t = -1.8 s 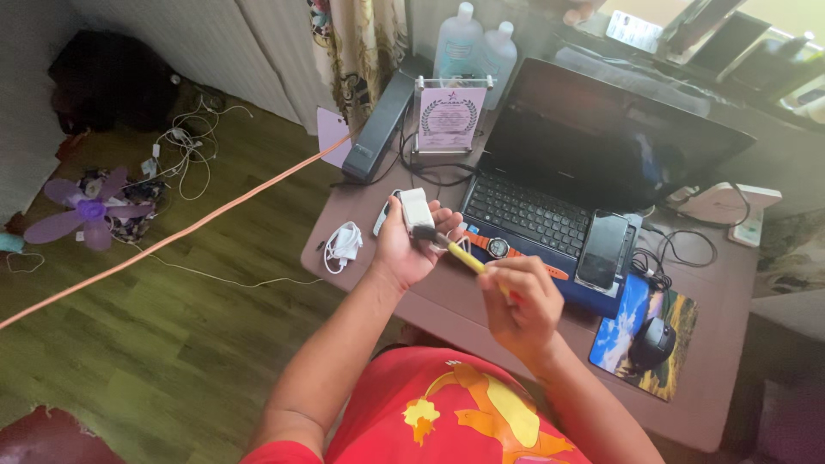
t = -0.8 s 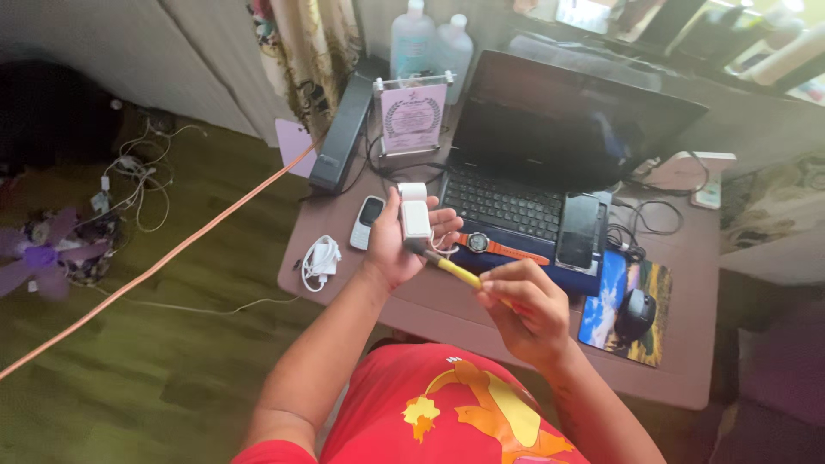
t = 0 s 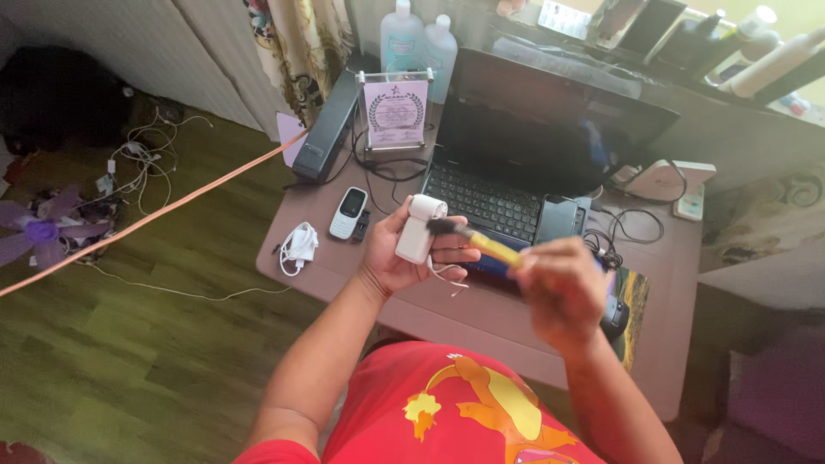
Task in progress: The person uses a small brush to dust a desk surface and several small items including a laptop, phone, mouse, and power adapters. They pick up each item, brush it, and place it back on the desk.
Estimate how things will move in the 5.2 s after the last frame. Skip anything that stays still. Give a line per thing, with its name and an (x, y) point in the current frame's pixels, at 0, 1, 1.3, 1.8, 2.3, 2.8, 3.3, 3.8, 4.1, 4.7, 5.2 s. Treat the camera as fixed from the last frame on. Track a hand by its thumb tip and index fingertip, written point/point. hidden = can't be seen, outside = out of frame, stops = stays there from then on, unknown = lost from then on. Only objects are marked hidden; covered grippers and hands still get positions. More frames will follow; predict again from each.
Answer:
small yellow-handled brush: (495, 249) (544, 260) (609, 297) (626, 359) (672, 379) (722, 364) (739, 331) (743, 304) (708, 262) (712, 251) (715, 249)
white handheld mini fan with strap: (419, 229) (441, 237) (500, 237) (619, 287) (676, 314) (686, 303) (705, 279) (703, 272) (697, 258) (701, 249) (703, 242)
left hand: (408, 195)/(465, 217) (430, 202)/(478, 225) (498, 217)/(513, 229) (632, 286)/(627, 284) (649, 368)/(661, 328) (642, 300)/(647, 304) (701, 267)/(687, 274) (716, 256)/(717, 243) (693, 259)/(725, 244) (696, 244)/(717, 231) (694, 241)/(711, 229)
right hand: (523, 268)/(530, 270) (586, 263)/(587, 260) (631, 266)/(620, 259) (616, 315)/(617, 300) (676, 338)/(673, 319) (698, 326)/(720, 301) (712, 293)/(720, 270) (711, 284)/(714, 262) (683, 263)/(694, 249) (698, 250)/(703, 234) (697, 247)/(710, 231)

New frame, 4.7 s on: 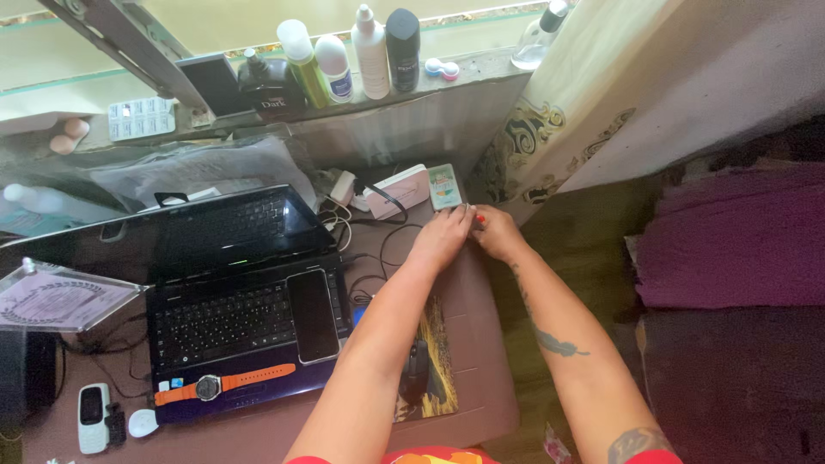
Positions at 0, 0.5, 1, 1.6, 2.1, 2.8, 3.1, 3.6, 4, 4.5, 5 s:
small yellow-handled brush: (482, 223) (484, 219) (487, 220) (426, 286) (181, 443) outside (163, 433) (32, 436) outside outside outside
white handheld mini fan with strap: (470, 229) (472, 218) (473, 218) (410, 222) stops
white keypad phone: (93, 418) (93, 418) (93, 418) (93, 418) (93, 418) (95, 377) (103, 373) outside outside outside outside
left hand: (458, 230)/(470, 206) (455, 229)/(464, 207) (459, 229)/(468, 209) (404, 297)/(408, 258) (182, 378)/(151, 351) (113, 394)/(83, 375) (124, 389)/(98, 378) outside/(34, 454) outside outside outside
right hand: (469, 231)/(466, 210) (468, 227)/(470, 203) (471, 232)/(479, 197) (416, 285)/(411, 262) (159, 440)/(151, 415) outside/(127, 457) (157, 433)/(166, 423) (33, 437)/(36, 421) outside outside outside

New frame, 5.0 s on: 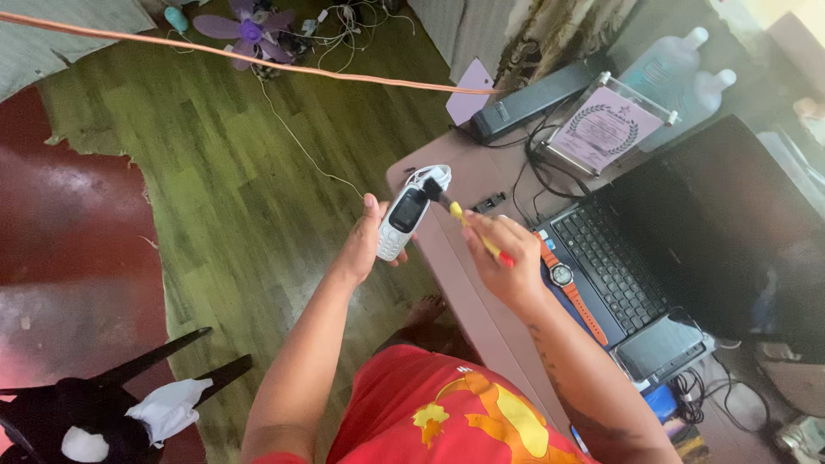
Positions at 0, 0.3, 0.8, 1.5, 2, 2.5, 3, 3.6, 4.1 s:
small yellow-handled brush: (469, 224) (431, 276) (419, 289) (466, 236) (441, 278) (446, 278) (481, 227) (492, 223) (489, 250)
white keypad phone: (402, 223) (396, 217) (395, 215) (400, 219) (393, 215) (404, 212) (416, 231) (418, 215) (413, 202)
left hand: (366, 198)/(409, 217) (359, 197)/(404, 212) (353, 193)/(404, 204) (369, 201)/(406, 210) (374, 202)/(405, 212) (383, 200)/(417, 206) (394, 208)/(436, 216) (401, 202)/(430, 210) (390, 177)/(424, 184)
right hand: (466, 231)/(468, 214) (431, 284)/(428, 272) (422, 304)/(417, 288) (465, 241)/(462, 230) (442, 285)/(441, 271) (450, 284)/(447, 279) (480, 241)/(484, 224) (496, 233)/(496, 216) (492, 254)/(493, 252)

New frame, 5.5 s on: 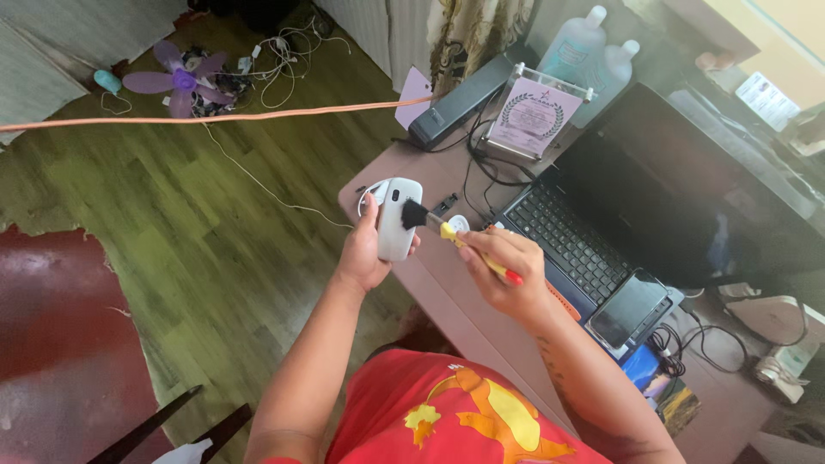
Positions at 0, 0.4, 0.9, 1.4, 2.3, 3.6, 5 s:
small yellow-handled brush: (463, 242) (475, 239) (518, 281) (597, 361) outside (783, 433) (784, 431)
white keypad phone: (398, 219) (405, 222) (465, 233) (564, 309) (722, 424) (729, 397) (732, 393)
black mouse cable: (696, 345) (696, 345) (696, 345) (696, 345) (696, 345) (727, 355) (713, 381)
left hand: (364, 197)/(405, 204) (372, 199)/(413, 205) (464, 223)/(473, 208) (554, 282)/(559, 274) (703, 407)/(702, 404) (698, 367)/(699, 364) (686, 371)/(684, 368)
right hand: (464, 251)/(465, 238) (475, 247)/(475, 236) (498, 278)/(507, 264) (577, 347)/(597, 327) outside/(797, 457) (770, 438)/(789, 419) (771, 432)/(789, 423)

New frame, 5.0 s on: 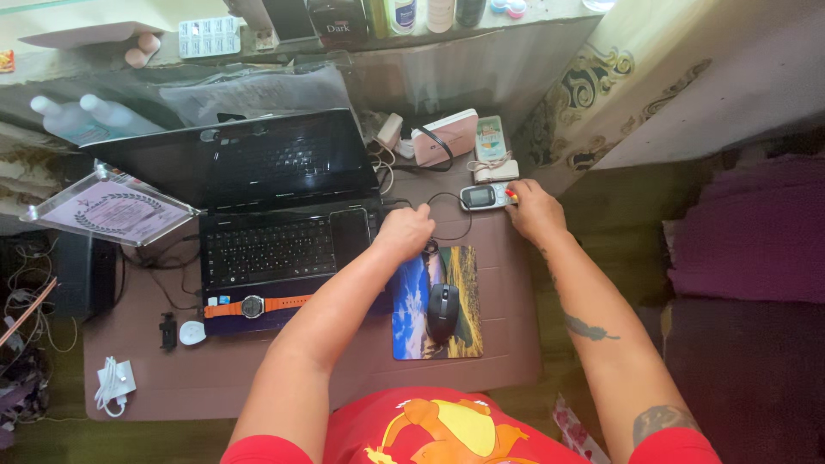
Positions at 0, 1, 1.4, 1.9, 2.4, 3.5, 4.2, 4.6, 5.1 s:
small yellow-handled brush: (513, 197) (513, 195) (510, 191) (480, 194) (328, 287) (222, 394) outside outside outside
white keypad phone: (487, 196) (489, 193) (492, 193) (482, 187) (504, 182) stops
white charger with coiled cable: (115, 384) (115, 384) (115, 384) (115, 384) (115, 384) (123, 369) outside outside outside
left hand: (420, 233)/(420, 231) (441, 252)/(426, 250) (444, 252)/(433, 240) (394, 296)/(390, 271) (200, 353)/(179, 342) (147, 374)/(120, 356) outside outside outside
right hand: (508, 207)/(511, 188) (507, 207)/(511, 186) (505, 199)/(510, 182) (473, 203)/(476, 187) (317, 291)/(316, 273) (213, 400)/(215, 381) outside outside outside

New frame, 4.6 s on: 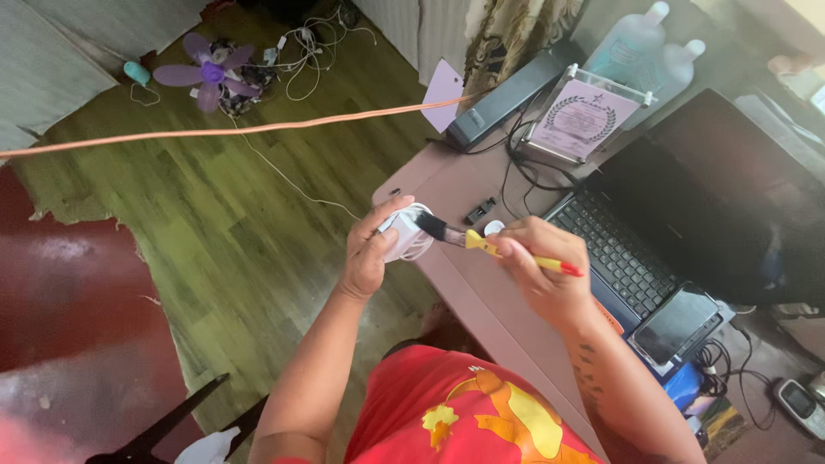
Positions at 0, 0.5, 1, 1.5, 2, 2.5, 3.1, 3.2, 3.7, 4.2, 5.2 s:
small yellow-handled brush: (496, 247) (481, 259) (468, 266) (460, 280) (491, 265) (477, 276) (492, 269) (477, 274) (488, 280) stops
white charger with coiled cable: (405, 232) (407, 238) (397, 227) (401, 220) (393, 219) (396, 223) (398, 228) (398, 232) (421, 230) (423, 233) (439, 228)
left hand: (389, 234)/(409, 203) (391, 240)/(412, 208) (372, 218)/(392, 187) (373, 205)/(395, 182) (365, 195)/(400, 189) (374, 198)/(404, 192) (376, 201)/(408, 195) (377, 203)/(412, 197) (387, 199)/(421, 191) (388, 200)/(422, 193) (422, 231)/(437, 201)
right hand: (501, 242)/(496, 242) (482, 262)/(483, 255) (461, 272)/(465, 268) (455, 283)/(464, 283) (498, 270)/(496, 268) (482, 275)/(482, 275) (504, 270)/(497, 267) (484, 271)/(480, 269) (480, 298)/(492, 277) (477, 280)/(482, 276) (488, 287)/(493, 286)

